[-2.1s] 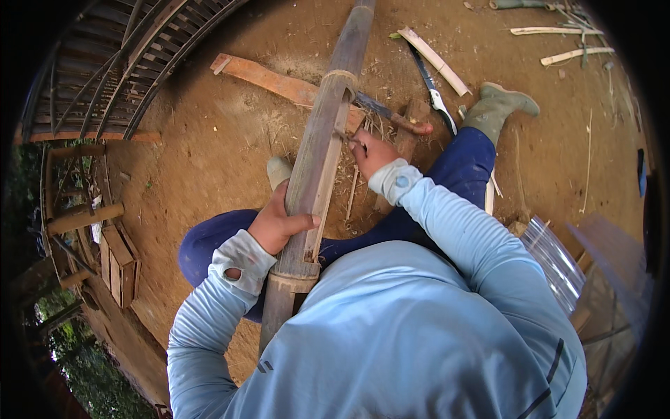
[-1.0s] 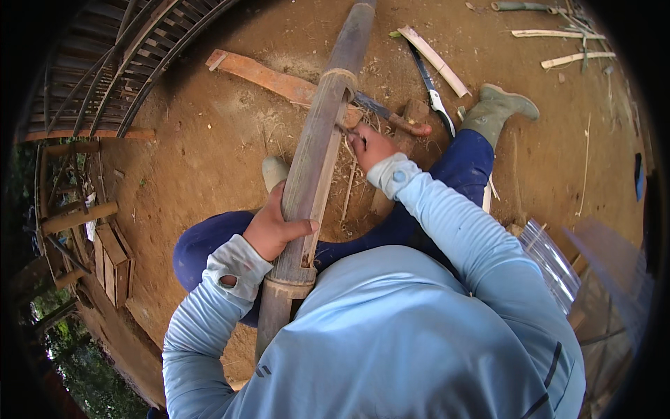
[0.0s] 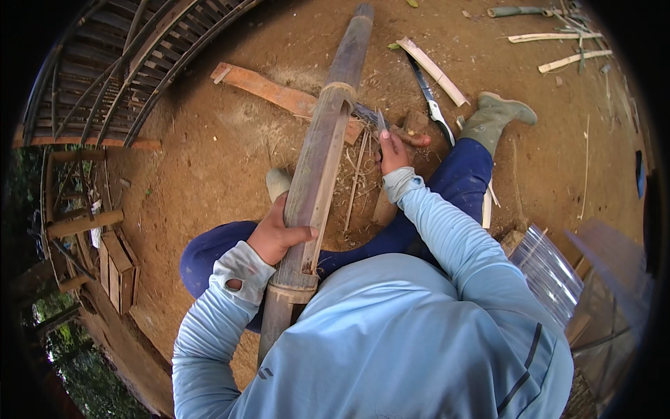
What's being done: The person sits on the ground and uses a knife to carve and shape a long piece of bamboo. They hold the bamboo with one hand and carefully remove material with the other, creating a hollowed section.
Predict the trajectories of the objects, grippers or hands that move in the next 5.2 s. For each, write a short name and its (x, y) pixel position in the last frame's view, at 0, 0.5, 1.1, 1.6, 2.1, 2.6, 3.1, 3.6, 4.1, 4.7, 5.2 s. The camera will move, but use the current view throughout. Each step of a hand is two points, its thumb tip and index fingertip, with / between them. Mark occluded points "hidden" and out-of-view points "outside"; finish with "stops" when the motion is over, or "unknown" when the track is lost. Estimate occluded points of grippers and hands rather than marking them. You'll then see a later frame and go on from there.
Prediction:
long bamboo pole with carved slots: (316, 182) (316, 181) (315, 181) (316, 180) (317, 179) (315, 180) (317, 178) (310, 176) (316, 180) (319, 175) (322, 166)
small black-handled carving knife: (383, 130) (367, 112) (367, 110) (367, 110) (360, 127) (359, 122) (396, 146) (400, 156) (355, 182) stops
left hand: (315, 232)/(298, 194) (316, 230)/(299, 195) (316, 229)/(300, 194) (302, 228)/(305, 198) (309, 225)/(306, 194) (309, 223)/(301, 192) (307, 222)/(295, 191) (280, 214)/(299, 193) (315, 199)/(298, 169) (316, 173)/(304, 166) (338, 210)/(331, 166)
right hand: (379, 132)/(374, 140) (344, 114)/(355, 121) (348, 113)/(351, 120) (348, 113)/(352, 116) (346, 138)/(356, 124) (343, 133)/(350, 130) (380, 147)/(382, 153) (400, 161)/(399, 162) (360, 188)/(365, 179) (357, 187)/(363, 180) (355, 181)/(363, 177)

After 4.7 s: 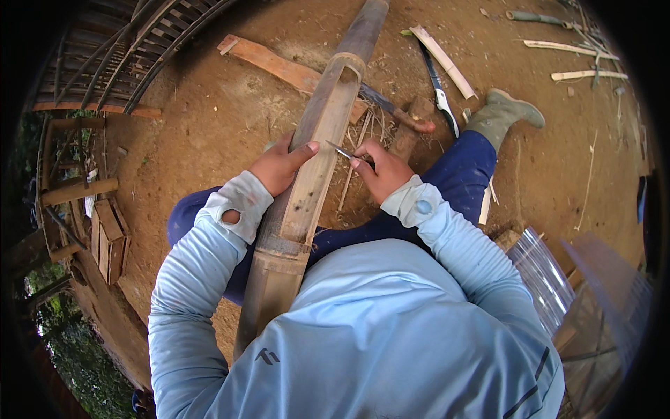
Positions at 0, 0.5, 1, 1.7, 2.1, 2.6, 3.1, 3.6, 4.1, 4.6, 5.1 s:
long bamboo pole with carved slots: (317, 148) (320, 135) (322, 130) (326, 131) (321, 143) (316, 148) stops
small black-handled carving knife: (349, 156) (350, 155) (349, 154) (348, 150) (344, 155) (343, 153) (344, 161) (344, 149) (344, 152) (352, 131) (352, 137)
left hand: (314, 143)/(303, 139) (333, 182)/(330, 136) (337, 209)/(340, 155) (333, 209)/(341, 151) (314, 158)/(299, 106) (312, 173)/(290, 127) (313, 172)/(293, 127) (313, 170)/(294, 124) (311, 172)/(291, 125) stops
right hand: (355, 162)/(362, 157) (353, 156)/(362, 153) (353, 159)/(362, 156) (351, 155)/(359, 154) (348, 160)/(357, 161) (345, 159)/(354, 160) (346, 165)/(355, 167) (344, 154)/(354, 155) (346, 158)/(354, 158) (350, 134)/(359, 136) (352, 144)/(359, 144)

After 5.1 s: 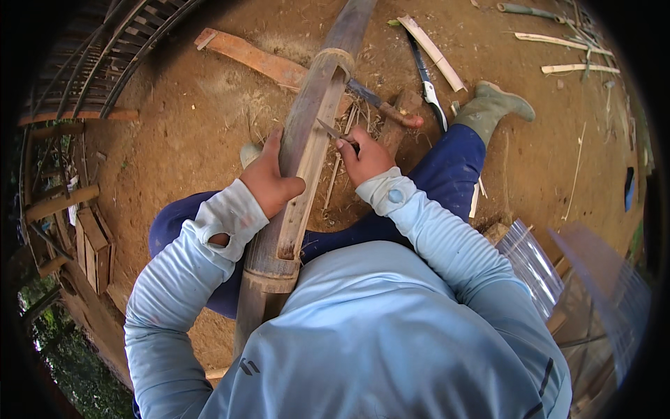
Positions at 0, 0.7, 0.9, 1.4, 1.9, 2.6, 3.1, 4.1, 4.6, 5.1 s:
small black-handled carving knife: (339, 136) (342, 120) (353, 95) (345, 110) (348, 96) (345, 105) (350, 90) (388, 104) (369, 78) (391, 107)
right hand: (339, 143)/(347, 142) (343, 120)/(351, 122) (349, 98)/(358, 101) (347, 115)/(356, 117) (346, 101)/(354, 103) (343, 111)/(351, 114) (347, 95)/(355, 97) (366, 101)/(373, 105) (348, 83)/(354, 89) (371, 114)/(379, 109)

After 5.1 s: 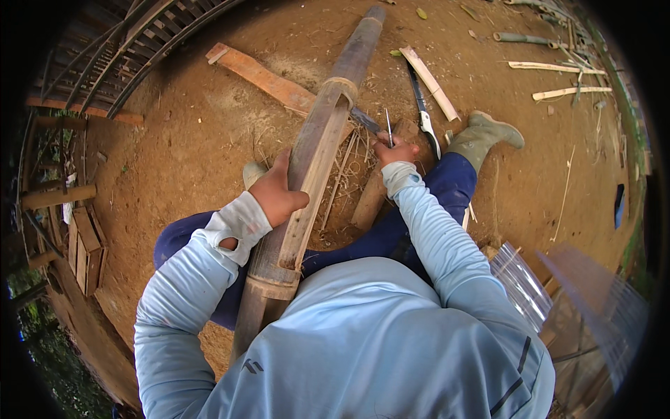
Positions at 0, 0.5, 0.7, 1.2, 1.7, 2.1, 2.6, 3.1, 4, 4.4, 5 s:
small black-handled carving knife: (390, 135) (367, 107) (369, 106) (369, 138) (335, 165) (334, 169) (335, 172) (337, 158) (345, 138) (351, 118) (352, 108)
left hand: (303, 197)/(282, 150) (305, 196)/(283, 148) (306, 196)/(283, 148) (290, 192)/(288, 149) (287, 188)/(300, 158) (284, 193)/(293, 159) (290, 191)/(292, 159) (288, 190)/(293, 160) (291, 194)/(291, 159) stops
right hand: (372, 141)/(380, 137) (348, 109)/(353, 118) (349, 109)/(353, 115) (369, 137)/(367, 142) (341, 169)/(348, 167) (337, 175)/(347, 176) (338, 174)/(347, 177) (339, 164)/(348, 168) (346, 146)/(356, 151) (353, 125)/(361, 131) (353, 117)/(363, 121)

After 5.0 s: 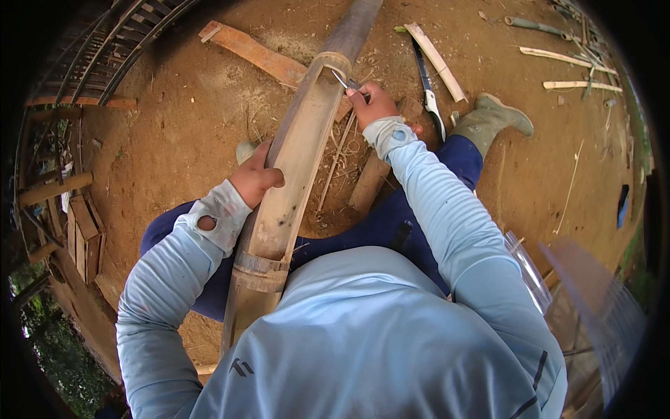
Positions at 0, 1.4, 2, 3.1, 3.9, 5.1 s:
small black-handled carving knife: (347, 87) (334, 137) (333, 127) (352, 103) (337, 133) (333, 124)
right hand: (348, 97)/(359, 101) (334, 140)/(347, 140) (335, 132)/(346, 131) (349, 111)/(361, 115) (339, 133)/(349, 136) (335, 129)/(345, 133)

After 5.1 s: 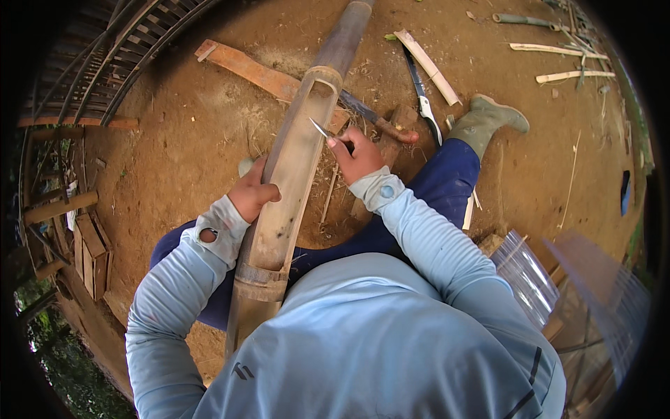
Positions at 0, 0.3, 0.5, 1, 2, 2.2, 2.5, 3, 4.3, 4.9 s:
small black-handled carving knife: (328, 136) (327, 138) (332, 126) (335, 115) (329, 148) (334, 135) (335, 142) (333, 128) (339, 115) (343, 106)
left hand: (274, 195)/(276, 158) (275, 194)/(274, 157) (277, 195)/(276, 158) (275, 196)/(271, 157) (275, 195)/(276, 158) (281, 194)/(275, 156) (281, 195)/(270, 157) (285, 194)/(271, 157) stops
right hand: (330, 141)/(340, 144) (330, 135)/(340, 139) (335, 128)/(345, 133) (336, 120)/(347, 126) (332, 153)/(342, 154) (336, 138)/(348, 139) (336, 141)/(348, 140) (336, 133)/(347, 133) (340, 117)/(353, 118) (344, 109)/(354, 107)

